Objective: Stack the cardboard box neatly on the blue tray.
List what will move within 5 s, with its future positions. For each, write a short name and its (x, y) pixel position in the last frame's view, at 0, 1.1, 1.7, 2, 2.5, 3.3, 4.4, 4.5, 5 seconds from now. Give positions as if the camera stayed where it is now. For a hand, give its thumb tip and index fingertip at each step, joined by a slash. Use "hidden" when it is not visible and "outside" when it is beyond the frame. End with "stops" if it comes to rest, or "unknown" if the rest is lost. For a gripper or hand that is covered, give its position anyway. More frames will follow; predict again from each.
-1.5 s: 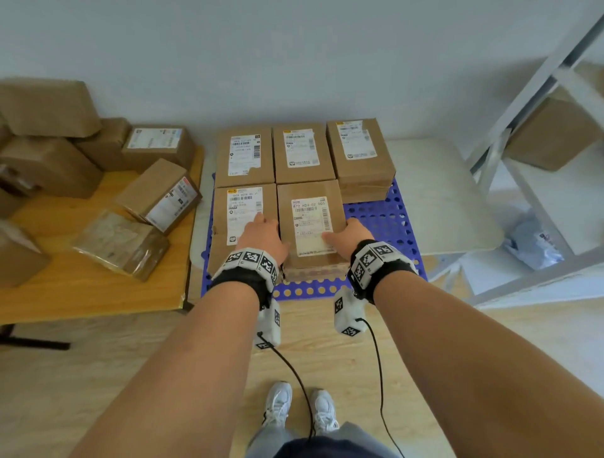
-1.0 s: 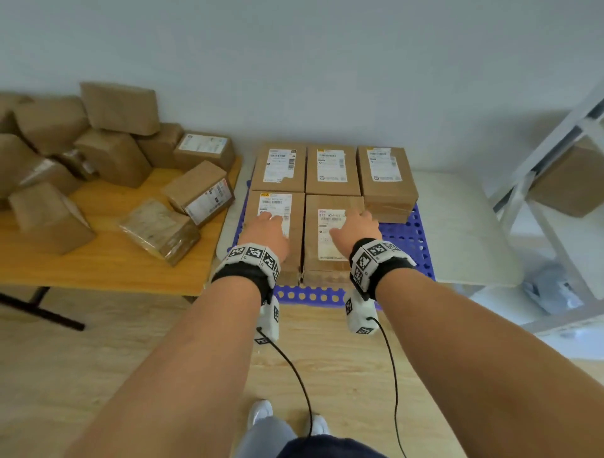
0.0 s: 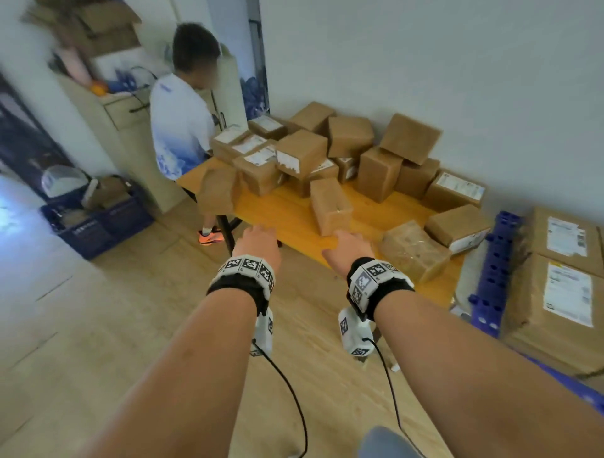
plain brown cardboard box: (218, 191) (218, 191) (223, 194) (241, 206) (287, 192) stops
large cardboard box with barcode label: (261, 167) (261, 167) (261, 167) (261, 167) (261, 167) (266, 161) (245, 175) (251, 175) (358, 221)
left hand: (272, 248)/(275, 230) (202, 190)/(203, 182) (205, 190)/(200, 197) (222, 196)/(216, 203) (265, 187)/(272, 186) (239, 157)/(243, 159) (217, 165)/(211, 171) (221, 164)/(213, 170) (324, 198)/(315, 202)
right hand: (331, 253)/(337, 241) (239, 180)/(249, 177) (229, 180)/(244, 190) (248, 191)/(265, 201) (291, 189)/(305, 193) (257, 165)/(270, 175) (232, 185)/(260, 197) (238, 186)/(267, 197) (354, 229)/(371, 252)

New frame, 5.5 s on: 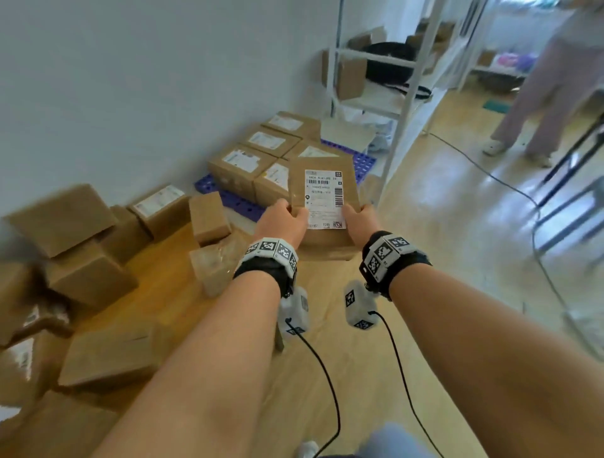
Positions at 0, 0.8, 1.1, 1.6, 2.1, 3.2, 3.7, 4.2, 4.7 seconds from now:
large cardboard box with barcode label: (323, 202) (383, 123) (368, 116) (348, 126) (342, 137) (338, 142) stops
left hand: (299, 209)/(291, 220) (369, 128)/(364, 134) (354, 124)/(350, 130) (339, 135)/(339, 141) (335, 141)/(331, 146) (317, 161)/(299, 169) (307, 142)/(289, 146) (276, 139)/(256, 145) (274, 142)/(254, 148)
right hand: (340, 205)/(350, 211) (396, 116)/(400, 128) (378, 110)/(383, 118) (354, 123)/(359, 128) (347, 138)/(348, 141) (340, 143)/(341, 138) (328, 123)/(327, 118) (298, 119)/(301, 117) (298, 126)/(298, 121)

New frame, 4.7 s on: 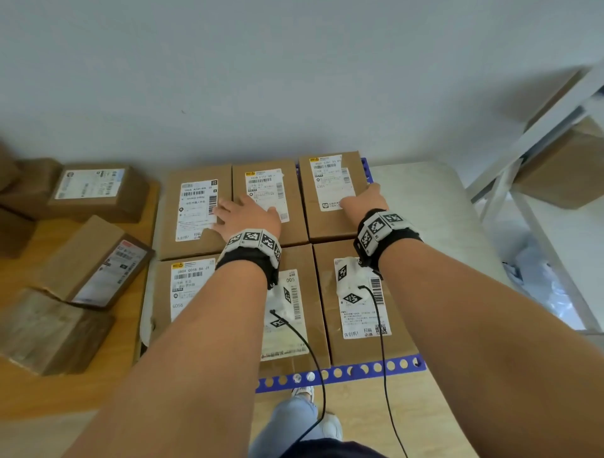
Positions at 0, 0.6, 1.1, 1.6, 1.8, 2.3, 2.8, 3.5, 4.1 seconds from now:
cardboard box wrapped in shiny tape: (55, 332) (55, 332) (55, 332) (55, 332) (55, 332) (31, 350) (22, 352) outside outside
left hand: (270, 211)/(237, 197) (235, 238)/(217, 228) (90, 323)/(74, 308) outside (1, 359)/outside outside outside outside outside
right hand: (348, 203)/(368, 189) (318, 216)/(332, 189) (170, 285)/(187, 246) (47, 334)/(75, 305) (50, 337)/(84, 313) (33, 327)/(68, 332) (16, 355)/(8, 363) outside outside

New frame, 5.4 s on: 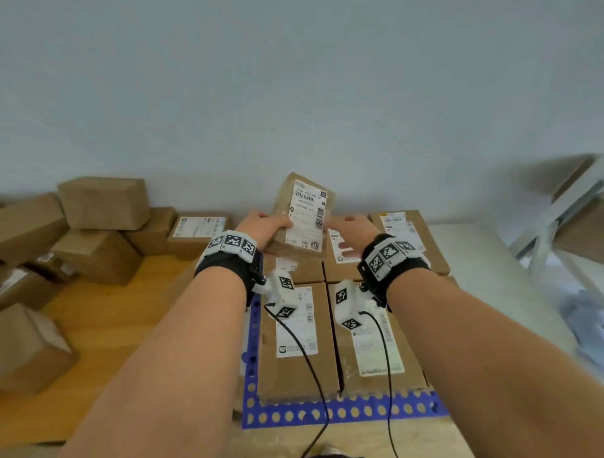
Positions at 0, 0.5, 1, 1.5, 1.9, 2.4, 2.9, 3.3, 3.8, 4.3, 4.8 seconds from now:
cardboard box wrapped in shiny tape: (302, 216) (299, 240) (296, 242) (295, 241) (291, 236) stops
cardboard box with red-marked label: (181, 283) (181, 283) (181, 283) (181, 283) (181, 283) (203, 284) (185, 273) (191, 218) (294, 174) (358, 211) (350, 233)
left hand: (294, 223)/(277, 222) (284, 240)/(283, 250) (286, 247)/(284, 253) (271, 241)/(264, 242) (181, 261)/(174, 252) (203, 305)/(184, 273) (176, 275)/(167, 268) (169, 224)/(168, 229) (274, 187)/(273, 183) (332, 208)/(332, 215) (329, 229)/(326, 232)
right hand: (321, 220)/(341, 220) (314, 246)/(317, 249) (315, 247)/(318, 246) (313, 233)/(322, 222) (241, 237)/(246, 224) (234, 273)/(240, 261) (218, 271)/(235, 259) (209, 220)/(222, 227) (315, 174)/(335, 171) (375, 206)/(386, 206) (362, 231)/(371, 232)

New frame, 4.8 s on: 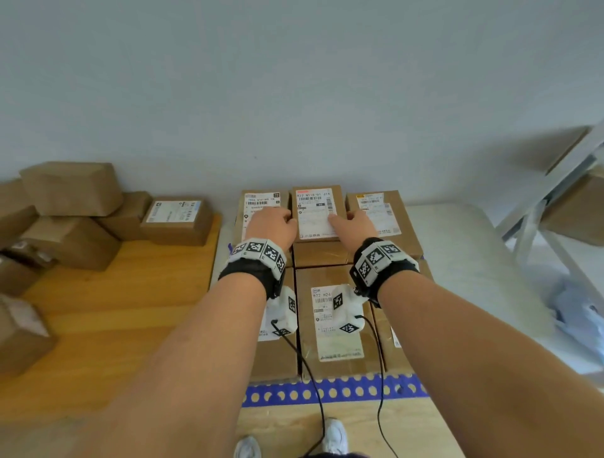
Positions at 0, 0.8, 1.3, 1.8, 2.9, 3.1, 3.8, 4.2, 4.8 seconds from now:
small cardboard box with blue-marked label: (176, 220) (176, 220) (176, 220) (176, 220) (189, 243) (186, 249) (172, 188) (228, 133) (394, 143)
left hand: (291, 213)/(291, 216) (280, 213)/(281, 196) (169, 214)/(176, 206) (124, 231)/(132, 223) (150, 239)/(144, 227) (157, 245)/(160, 241) (136, 182)/(141, 182) (188, 128)/(190, 130) (363, 147)/(359, 147)
right hand: (330, 215)/(342, 215) (329, 200)/(342, 189) (236, 181)/(244, 167) (176, 212)/(192, 201) (188, 245)/(209, 232) (185, 248)/(208, 243) (160, 192)/(180, 202) (223, 134)/(251, 149) (408, 145)/(429, 151)

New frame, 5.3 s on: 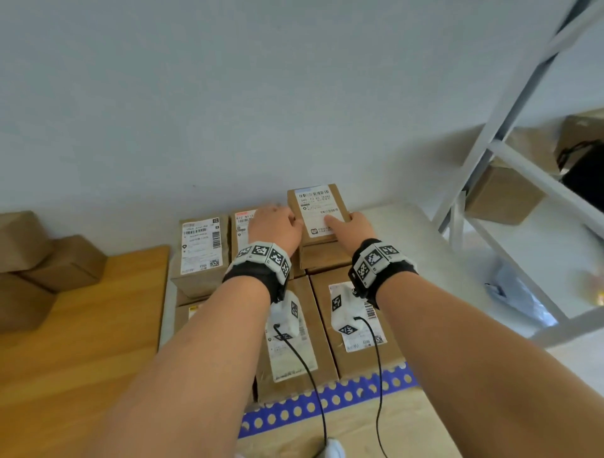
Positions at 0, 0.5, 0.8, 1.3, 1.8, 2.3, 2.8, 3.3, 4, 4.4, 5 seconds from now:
wide brown cardboard box: (22, 241) (22, 241) (22, 241) (22, 241) (22, 241) (22, 241) (22, 241) (22, 241) (37, 251) (65, 291) (100, 376)
left hand: (300, 216)/(292, 225) (291, 227)/(283, 223) (289, 226)/(282, 217) (260, 236)/(235, 225) (237, 229)/(217, 220) (73, 268)/(63, 257) outside outside outside outside outside
right hand: (328, 217)/(338, 221) (315, 223)/(331, 223) (317, 226)/(333, 222) (312, 226)/(333, 222) (292, 209)/(310, 192) (141, 247)/(162, 221) outside/(14, 275) outside/(17, 235) outside/(35, 233) (12, 301)/(48, 283) (56, 395)/(100, 370)

